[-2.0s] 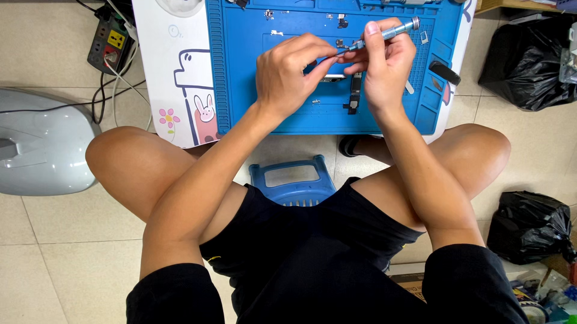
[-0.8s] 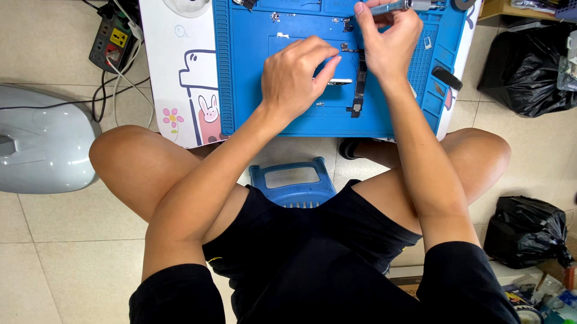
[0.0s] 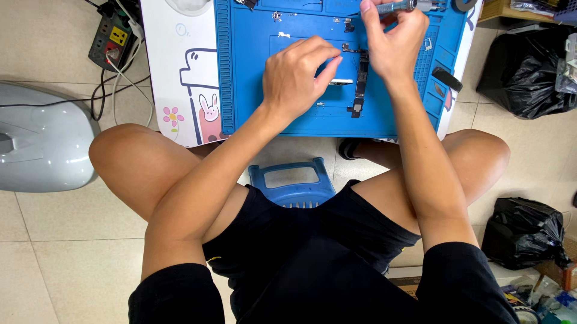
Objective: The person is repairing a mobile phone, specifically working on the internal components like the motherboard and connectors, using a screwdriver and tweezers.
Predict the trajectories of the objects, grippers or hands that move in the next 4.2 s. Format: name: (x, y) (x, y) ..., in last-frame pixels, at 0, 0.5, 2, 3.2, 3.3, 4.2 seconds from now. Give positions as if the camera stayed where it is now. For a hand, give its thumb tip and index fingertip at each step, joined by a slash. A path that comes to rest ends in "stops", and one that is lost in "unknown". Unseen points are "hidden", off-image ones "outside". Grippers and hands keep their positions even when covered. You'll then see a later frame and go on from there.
blue precision screwdriver: (389, 7) (392, 15) (359, 12) (348, 18) (348, 18) hidden
right hand: (366, 2)/(364, 6) (380, 13)/(372, 4) (362, 16)/(360, 3) (356, 10)/(354, 16) (356, 9)/(353, 15) unknown

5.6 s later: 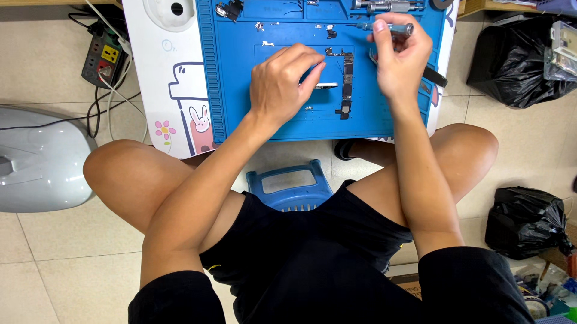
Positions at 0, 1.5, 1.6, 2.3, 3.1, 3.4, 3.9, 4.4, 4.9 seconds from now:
blue precision screwdriver: (383, 28) (365, 47) (365, 47) (350, 80) (338, 81) (338, 82) (337, 82) (338, 82) (327, 77)
right hand: (379, 23)/(375, 19) (372, 36)/(363, 43) (372, 36)/(363, 43) (340, 74)/(348, 80) (327, 76)/(336, 82) (326, 77)/(336, 81) (325, 77)/(334, 80) (326, 75)/(336, 81) (326, 70)/(336, 70)

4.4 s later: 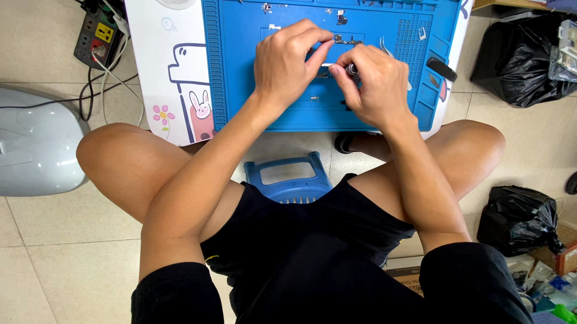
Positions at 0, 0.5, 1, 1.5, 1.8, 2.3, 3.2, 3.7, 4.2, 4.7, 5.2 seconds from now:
blue precision screwdriver: (346, 70) (335, 65) (330, 67) (331, 65) (332, 67) (332, 67) (329, 66) (331, 65) (330, 72) (332, 68) (334, 66)
right hand: (334, 63)/(344, 69) (335, 58)/(344, 58) (334, 65)/(334, 64) (333, 65)/(335, 62) (328, 65)/(338, 63) (335, 65)/(336, 60) (334, 65)/(336, 59) (334, 62)/(337, 61) (329, 69)/(340, 65) (337, 69)/(337, 61) (329, 61)/(346, 65)

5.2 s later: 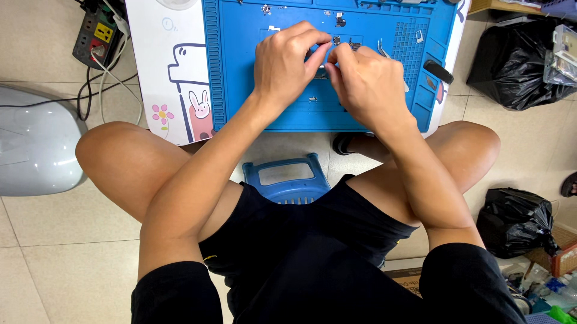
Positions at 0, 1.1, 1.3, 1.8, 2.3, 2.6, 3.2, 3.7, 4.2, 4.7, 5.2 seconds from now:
blue precision screwdriver: (334, 67) (331, 66) (331, 68) (330, 70) (333, 67) (332, 67) (331, 69) (350, 71) (437, 33) (346, 75) (347, 71)
left hand: (328, 43)/(328, 41) (328, 42)/(327, 41) (329, 41)/(327, 39) (328, 42)/(327, 39) (328, 42)/(328, 40) (329, 42)/(328, 40) (328, 42)/(327, 40) (328, 42)/(328, 39) (329, 42)/(328, 41) (330, 44)/(330, 43) (248, 57)/(246, 63)
right hand: (329, 62)/(346, 65) (334, 70)/(339, 64) (335, 64)/(339, 67) (341, 69)/(335, 65) (329, 68)/(343, 64) (329, 66)/(343, 64) (329, 70)/(341, 66) (348, 71)/(349, 63) (428, 28)/(429, 30) (336, 79)/(335, 64) (346, 75)/(336, 68)

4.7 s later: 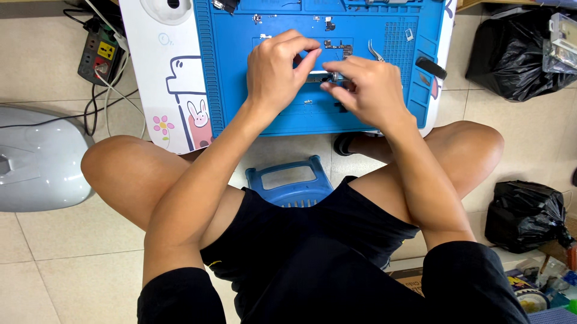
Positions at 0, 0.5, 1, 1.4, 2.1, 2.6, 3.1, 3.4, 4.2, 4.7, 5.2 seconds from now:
blue precision screwdriver: (337, 77) (338, 73) (337, 73) (340, 72) (339, 71) (336, 68) (385, 46) (346, 66) (336, 66) stops
left hand: (319, 49)/(319, 47) (242, 66)/(240, 72) (226, 73)/(234, 77) (234, 48)/(235, 48) (226, 46)/(228, 42) (308, 92)/(314, 63) (308, 76)/(301, 76) stops
right hand: (328, 82)/(325, 67) (338, 77)/(327, 71) (337, 77)/(328, 69) (343, 78)/(333, 70) (342, 76)/(331, 67) (338, 74)/(329, 63) (371, 46)/(357, 53) (335, 61)/(340, 65) (324, 64)/(333, 66) stops

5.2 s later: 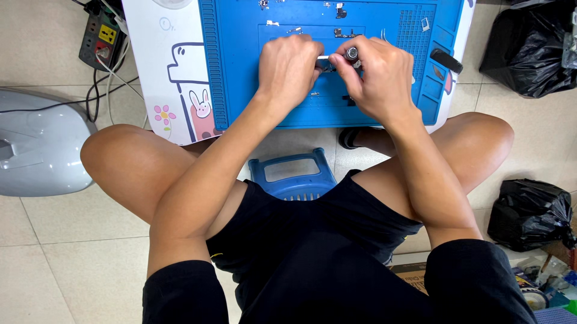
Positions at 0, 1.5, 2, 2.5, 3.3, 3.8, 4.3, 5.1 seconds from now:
blue precision screwdriver: (345, 56) (327, 59) (332, 59) (329, 58) (329, 60) (332, 57) (387, 46) (491, 17)
right hand: (333, 53)/(343, 56) (337, 60)/(338, 54) (331, 57)/(343, 52) (331, 58)/(339, 53) (339, 59)/(337, 51) (329, 58)/(339, 51) (383, 42)/(380, 37) (491, 14)/outside

